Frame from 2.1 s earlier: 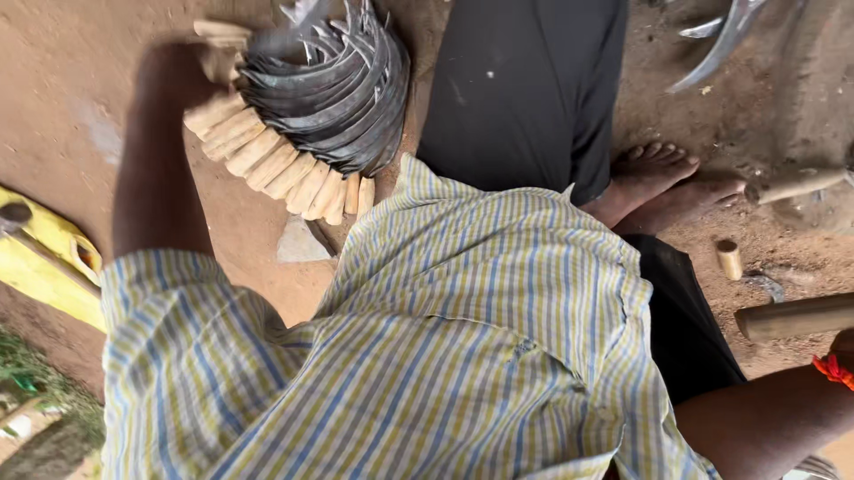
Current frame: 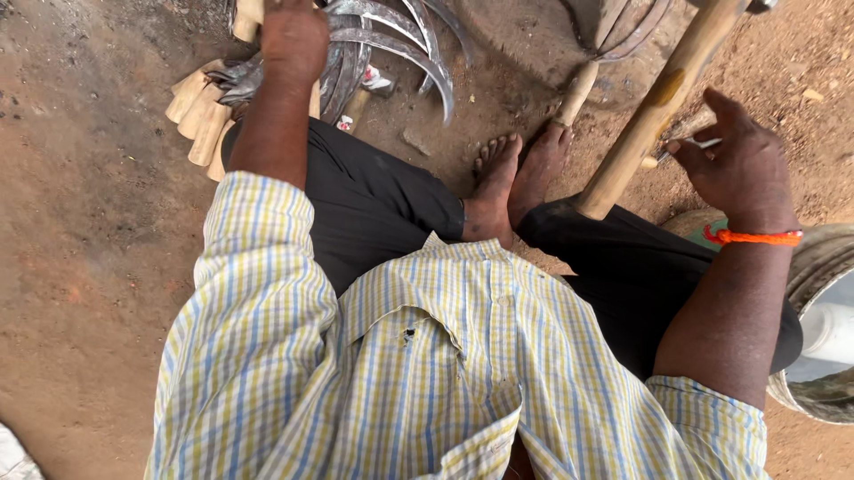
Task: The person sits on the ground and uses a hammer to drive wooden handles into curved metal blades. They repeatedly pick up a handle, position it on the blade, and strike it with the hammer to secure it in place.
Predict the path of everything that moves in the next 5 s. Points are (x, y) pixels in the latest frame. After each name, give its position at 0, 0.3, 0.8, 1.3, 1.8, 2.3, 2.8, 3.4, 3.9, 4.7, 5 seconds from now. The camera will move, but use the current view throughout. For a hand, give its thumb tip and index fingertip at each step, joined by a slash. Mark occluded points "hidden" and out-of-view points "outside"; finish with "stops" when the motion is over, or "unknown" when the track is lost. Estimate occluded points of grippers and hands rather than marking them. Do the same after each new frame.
wooden-handled hammer: (674, 87) (674, 87) (674, 87) (674, 87) (672, 62) outside (762, 19) (761, 46) outside outside outside
sickle with wooden handle: hidden hidden (293, 17) outside outside (572, 29) (592, 19) (590, 15) outside (635, 3) outside
left hand: (312, 29)/(310, 9) (322, 23)/(320, 9) outside outside outside (605, 16)/outside (606, 27)/outside (599, 28)/outside outside outside outside
right hand: (667, 148)/(710, 96) (663, 147)/(698, 96) (671, 146)/(706, 91) (668, 134)/(703, 83) (615, 72)/(663, 18) (713, 120)/outside (663, 108)/(760, 21) (666, 113)/(774, 22) (742, 134)/outside outside (736, 117)/outside

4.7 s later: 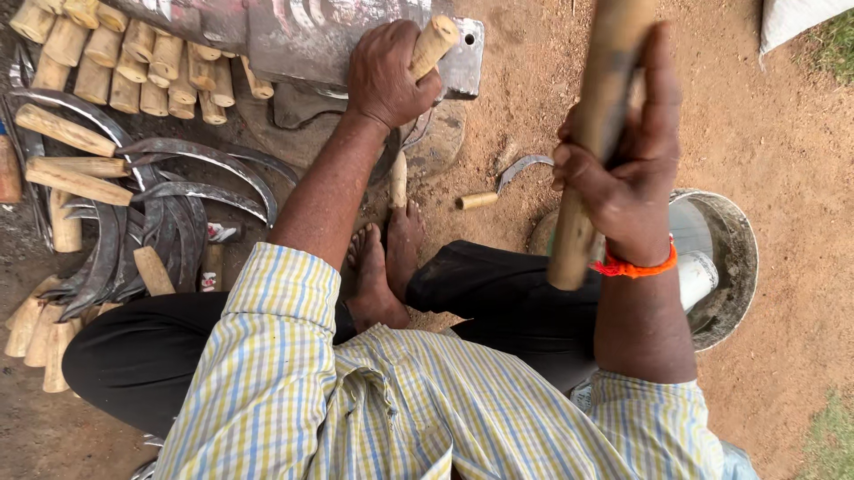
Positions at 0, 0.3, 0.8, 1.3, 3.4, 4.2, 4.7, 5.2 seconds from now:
wooden-handled hammer: (608, 87) (516, 108) (424, 87) (442, 86) (484, 10) (478, 115) (529, 124) (487, 103)
sickle with wooden handle: (406, 100) (409, 77) hidden hidden (340, 111) (377, 96) (397, 72) (403, 63)
right hand: (565, 155)/(647, 54) (505, 164)/(526, 73) (406, 136)/(406, 66) (442, 162)/(440, 90) outside (476, 200)/(484, 145) (505, 134)/(558, 54) (475, 152)/(488, 87)

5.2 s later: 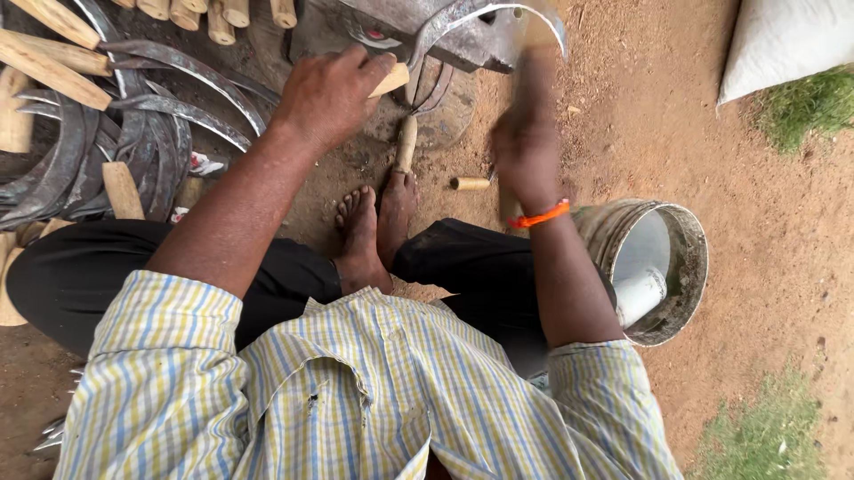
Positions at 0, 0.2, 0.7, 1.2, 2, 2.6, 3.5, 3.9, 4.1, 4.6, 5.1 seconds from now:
wooden-handled hammer: (536, 73) (593, 87) (603, 74) (621, 62) (523, 70) (562, 62) (558, 55) (611, 68) (499, 82) (545, 75) (549, 65)
sickle with wooden handle: (434, 27) (433, 30) (430, 29) (415, 31) (375, 46) (360, 46) (328, 38) (317, 53) (317, 54) (305, 51) (352, 49)
left hand: (375, 99)/(387, 57) (374, 98)/(389, 59) (366, 99)/(380, 62) (347, 116)/(362, 77) (315, 146)/(322, 103) (300, 161)/(301, 114) (270, 168)/(271, 120) (278, 169)/(276, 118) (283, 167)/(275, 121) (267, 170)/(267, 118) (297, 148)/(305, 106)
right hand: (498, 126)/(543, 57) (555, 134)/(632, 65) (554, 138)/(638, 65) (563, 118)/(647, 69) (504, 131)/(558, 43) (523, 113)/(612, 52) (524, 98)/(605, 41) (557, 109)/(642, 50) (513, 115)/(552, 33) (532, 123)/(586, 34) (517, 108)/(576, 27)

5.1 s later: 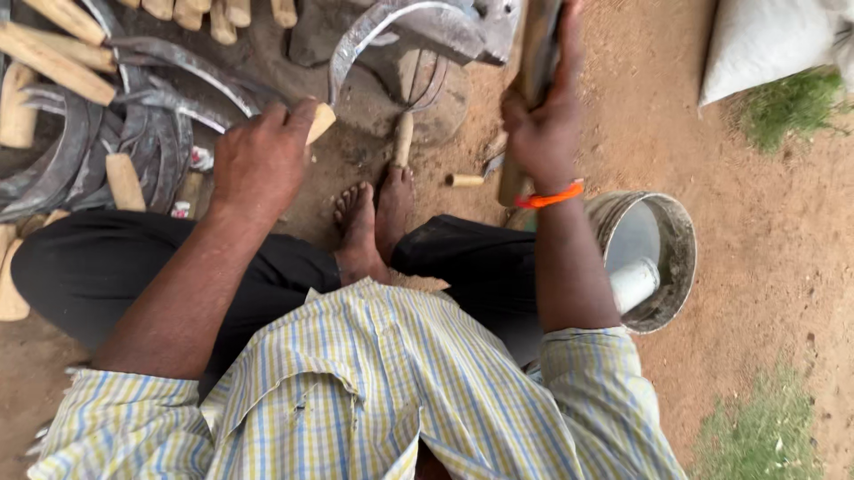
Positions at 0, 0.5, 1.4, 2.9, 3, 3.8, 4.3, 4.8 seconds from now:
wooden-handled hammer: (539, 56) (501, 81) (486, 45) (522, 42) (489, 48) (497, 46) (479, 89) (509, 72)
sickle with wooden handle: (351, 44) (375, 17) (407, 12) (398, 87) (400, 89) (388, 94) (368, 33) (376, 19)
left hand: (297, 140)/(305, 99) (358, 57)/(369, 54) (387, 59)/(390, 50) (337, 134)/(346, 135) (329, 139)/(342, 135) (329, 162)/(330, 152) (366, 131)/(343, 86) (346, 117)/(338, 63)
right hand: (510, 100)/(564, 19) (488, 142)/(518, 57) (500, 91)/(531, 6) (503, 97)/(538, 13) (503, 99)/(518, 13) (494, 112)/(512, 29) (471, 152)/(496, 87) (491, 136)/(537, 64)

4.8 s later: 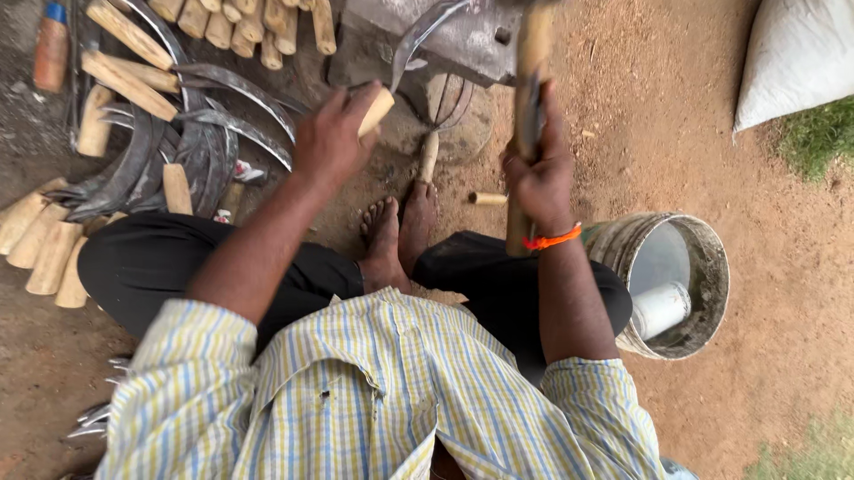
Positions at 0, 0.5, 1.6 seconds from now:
wooden-handled hammer: (531, 93) (523, 78) (479, 70)
sickle with wooden handle: (407, 47) (415, 37) (432, 24)
left hand: (376, 135)/(371, 86) (357, 96)/(383, 59) (355, 64)/(399, 33)
right hand: (513, 154)/(558, 86) (500, 117)/(535, 46) (484, 139)/(497, 61)

